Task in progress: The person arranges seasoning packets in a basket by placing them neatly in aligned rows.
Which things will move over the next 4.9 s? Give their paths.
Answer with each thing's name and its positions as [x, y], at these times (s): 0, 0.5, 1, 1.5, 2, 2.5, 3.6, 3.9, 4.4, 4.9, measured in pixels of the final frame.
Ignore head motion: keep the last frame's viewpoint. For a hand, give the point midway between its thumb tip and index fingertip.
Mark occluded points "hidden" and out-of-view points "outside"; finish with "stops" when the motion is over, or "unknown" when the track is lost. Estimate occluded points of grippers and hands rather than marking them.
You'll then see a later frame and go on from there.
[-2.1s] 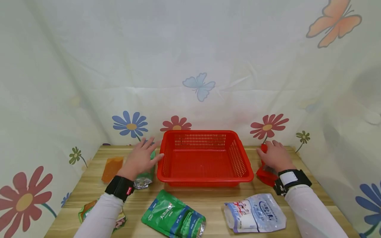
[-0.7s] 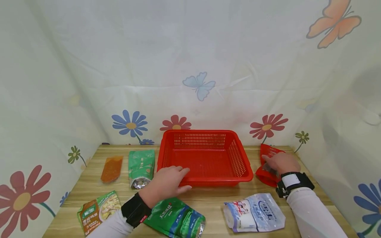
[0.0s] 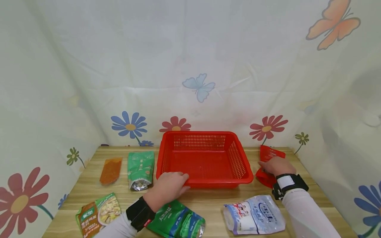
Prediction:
red seasoning pouch with clear window: [270, 166] [270, 165] [269, 164] [269, 164] [269, 164] [270, 164] [249, 152] [242, 154] [233, 157] [222, 160]
right hand: [268, 165] [267, 166] [267, 166] [266, 168] [267, 169] [270, 171] [253, 165] [247, 166] [237, 169] [230, 171]

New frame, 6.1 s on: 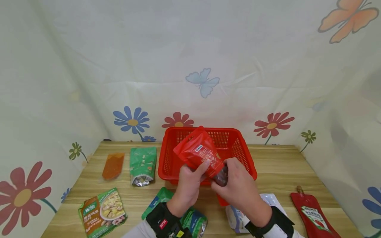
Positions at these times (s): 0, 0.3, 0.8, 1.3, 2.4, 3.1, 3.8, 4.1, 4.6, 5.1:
red seasoning pouch with clear window: [208, 162] [206, 162] [203, 163] [203, 163] [215, 185] [216, 186] [218, 178] [225, 160] [234, 138] [230, 137]
left hand: [207, 154] [204, 151] [206, 154] [209, 156] [223, 175] [220, 175] [216, 175] [205, 175] [194, 179] [191, 179]
right hand: [219, 174] [217, 175] [215, 176] [214, 175] [215, 168] [211, 174] [212, 164] [223, 144] [236, 127] [231, 127]

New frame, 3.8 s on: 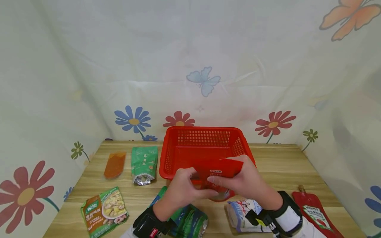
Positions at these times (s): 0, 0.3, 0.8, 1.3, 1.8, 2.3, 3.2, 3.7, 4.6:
red seasoning pouch with clear window: [218, 177] [226, 159] [235, 137] [231, 136] [232, 139] [232, 139] [234, 141] stops
left hand: [217, 174] [206, 174] [195, 178] [192, 178] stops
right hand: [213, 163] [224, 143] [237, 126] [232, 127] [233, 128] [235, 129] [237, 136] [235, 140] [236, 142]

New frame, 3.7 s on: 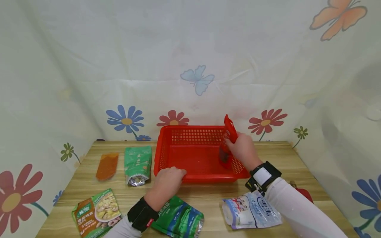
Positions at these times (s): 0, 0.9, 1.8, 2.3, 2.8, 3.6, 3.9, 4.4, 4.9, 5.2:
white and blue salt pouch: [252, 211] [252, 211] [252, 211] [252, 211] [252, 211] [249, 210] [249, 209] [249, 208] [246, 208] [244, 207]
right hand: [229, 139] [230, 140] [237, 135] [230, 160] [231, 198] [236, 211] [237, 209] [237, 207] [236, 212] [232, 212]

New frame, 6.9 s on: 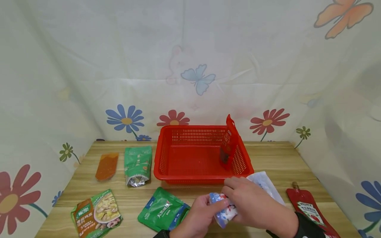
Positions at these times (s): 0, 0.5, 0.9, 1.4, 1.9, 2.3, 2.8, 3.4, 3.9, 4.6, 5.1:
white and blue salt pouch: [245, 200] [243, 198] [240, 194] [230, 183] [216, 168] [221, 168] [225, 172] [217, 170] [213, 145] [206, 141] [206, 146]
left hand: [230, 196] [228, 194] [226, 191] [215, 183] [203, 172] [207, 175] [212, 182] [210, 183] [195, 173] [188, 179] [188, 180]
right hand: [227, 208] [224, 205] [221, 198] [221, 193] [234, 179] [234, 163] [231, 159] [221, 154] [217, 130] [208, 130] [209, 136]

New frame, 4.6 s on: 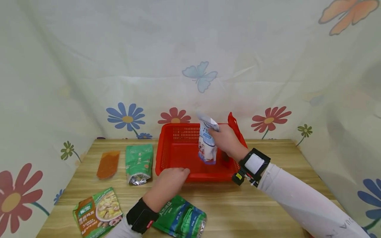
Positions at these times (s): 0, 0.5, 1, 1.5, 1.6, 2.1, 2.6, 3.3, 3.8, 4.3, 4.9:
white and blue salt pouch: [208, 139] [208, 144] [208, 144] [208, 146] [208, 146] [209, 146] [212, 143] [214, 143] stops
right hand: [210, 128] [211, 134] [210, 136] [212, 147] [212, 149] [213, 151] [215, 150] [217, 152] [217, 152] [219, 155] [223, 162]

